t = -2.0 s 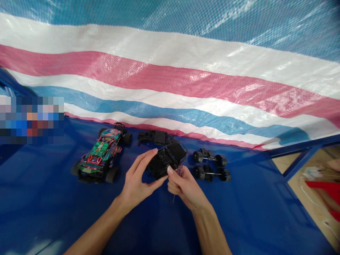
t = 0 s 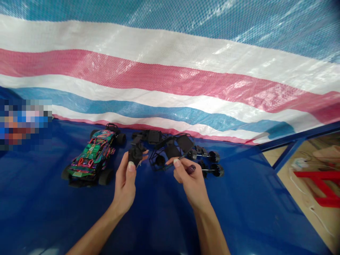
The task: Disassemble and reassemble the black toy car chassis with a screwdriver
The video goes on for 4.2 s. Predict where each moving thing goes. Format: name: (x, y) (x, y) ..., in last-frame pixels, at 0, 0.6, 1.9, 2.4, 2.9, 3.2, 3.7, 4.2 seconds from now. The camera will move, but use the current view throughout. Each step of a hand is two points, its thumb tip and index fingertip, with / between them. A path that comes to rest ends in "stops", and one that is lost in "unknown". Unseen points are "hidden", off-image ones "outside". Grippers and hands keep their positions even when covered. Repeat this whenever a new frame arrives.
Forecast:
black and blue toy car body shell: (171, 150) (176, 161) (176, 169) stops
black toy car interior insert: (137, 154) (153, 168) (156, 167) stops
small red-handled screwdriver: (190, 170) hidden hidden (172, 169) (158, 173) (144, 165) (144, 169) (143, 171)
left hand: (131, 162)/(138, 147) (158, 170)/(154, 151) (154, 176)/(160, 162) (145, 175)/(150, 167) (126, 172)/(135, 162) (127, 170)/(136, 159) (130, 169)/(137, 158) (135, 179)/(137, 184)
right hand: (174, 158)/(167, 166) (171, 167)/(177, 174) (173, 174)/(177, 157) (177, 175)/(169, 165) (139, 196)/(137, 193) (139, 184)/(140, 185) (148, 186)/(140, 183) (145, 211)/(145, 214)

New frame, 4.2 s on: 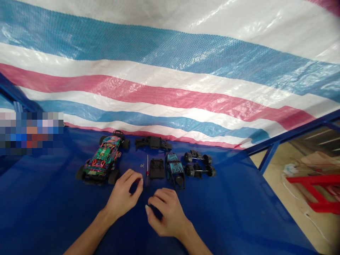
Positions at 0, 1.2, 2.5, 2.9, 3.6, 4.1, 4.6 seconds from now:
left hand: (140, 178)/(141, 183) (145, 181)/(138, 191) stops
right hand: (149, 204)/(149, 207) (150, 197)/(157, 208) stops

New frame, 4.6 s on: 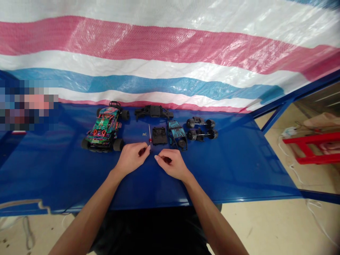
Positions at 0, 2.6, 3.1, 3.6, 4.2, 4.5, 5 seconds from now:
black and blue toy car body shell: (178, 135) (178, 135) (178, 135) (172, 130) (176, 129) (180, 127) (181, 130)
black toy car interior insert: (160, 135) (160, 135) (160, 135) (160, 135) (162, 134) (160, 128) (151, 121)
left hand: (149, 147)/(144, 156) (150, 136)/(147, 144) (154, 145)/(151, 145) (155, 144)/(153, 142) (163, 142)/(167, 127) (165, 136)/(165, 120) (155, 126)/(148, 126)

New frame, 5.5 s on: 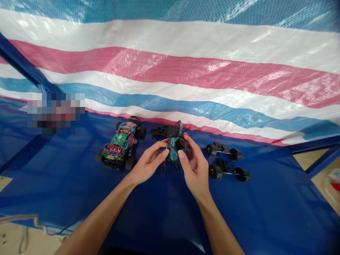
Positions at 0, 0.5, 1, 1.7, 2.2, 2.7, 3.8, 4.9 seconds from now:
black and blue toy car body shell: (177, 146) (180, 146) (181, 147) (181, 148) (180, 149) (182, 151) stops
black toy car interior insert: (168, 149) (171, 148) (172, 150) (172, 150) (172, 150) (175, 152) stops
left hand: (171, 152)/(171, 152) (173, 158)/(169, 152) (173, 163)/(171, 145) (174, 163)/(169, 140) (173, 164)/(169, 140) (174, 167)/(172, 142) (174, 167)/(171, 141) (174, 168)/(175, 144)
right hand: (180, 151)/(182, 136) (182, 154)/(186, 141) (182, 156)/(185, 145) (181, 158)/(184, 145) (180, 159)/(184, 145) (181, 164)/(186, 147) (180, 164)/(185, 149) (181, 164)/(184, 151)

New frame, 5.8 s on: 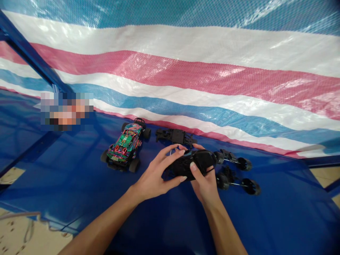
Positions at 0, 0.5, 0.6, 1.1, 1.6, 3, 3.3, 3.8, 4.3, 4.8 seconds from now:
black and blue toy car body shell: (190, 164) (182, 162) (182, 161) (183, 160) (184, 160) (186, 161) (191, 156) (211, 149) (221, 150) (221, 151)
black toy car interior insert: (183, 166) (179, 168) (179, 167) (180, 165) (182, 162) (183, 163) (185, 158) (206, 150) (219, 150) (219, 151)
left hand: (182, 178)/(185, 153) (174, 162)/(174, 147) (174, 162)/(175, 151) (177, 164)/(173, 146) (175, 163)/(173, 148) (176, 161)/(173, 150) (174, 157)/(171, 148) (174, 144)/(178, 125) (176, 144)/(180, 132) (180, 138)/(180, 133)
right hand: (189, 162)/(192, 147) (182, 160)/(185, 153) (182, 160)/(185, 153) (181, 161)/(193, 150) (186, 158)/(195, 148) (187, 159)/(196, 149) (184, 174)/(192, 150) (220, 154)/(210, 143) (233, 154)/(221, 144) (234, 154)/(223, 144)

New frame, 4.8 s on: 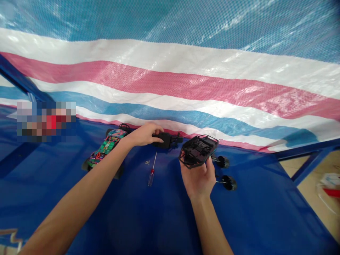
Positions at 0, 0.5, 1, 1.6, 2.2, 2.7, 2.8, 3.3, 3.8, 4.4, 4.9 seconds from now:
black and blue toy car body shell: (199, 152) (186, 156) (172, 159) (167, 161) (161, 163) (160, 164) (160, 164) (159, 165) (160, 166) stops
black toy car interior insert: (197, 152) (183, 156) (167, 160) hidden hidden hidden hidden hidden hidden hidden hidden
black toy car chassis: (163, 140) (154, 148) (146, 156) (149, 160) (147, 163) (147, 163) stops
left hand: (164, 142)/(164, 137) (165, 148)/(166, 144) (149, 153)/(149, 156) (154, 160)/(151, 142) (154, 157)/(154, 149) (153, 156)/(152, 149) (151, 156)/(151, 148) (152, 159)/(152, 149) (150, 162)/(152, 152) (149, 168)/(152, 157) (149, 169)/(152, 158)
right hand: (209, 154)/(200, 145) (192, 161)/(183, 149) (175, 165)/(176, 148) (166, 165)/(170, 150) (159, 167)/(164, 151) (158, 169)/(164, 150) (157, 170)/(164, 151) (157, 172)/(164, 151) (157, 177)/(165, 152) (156, 181)/(165, 152) (156, 181)/(164, 154)

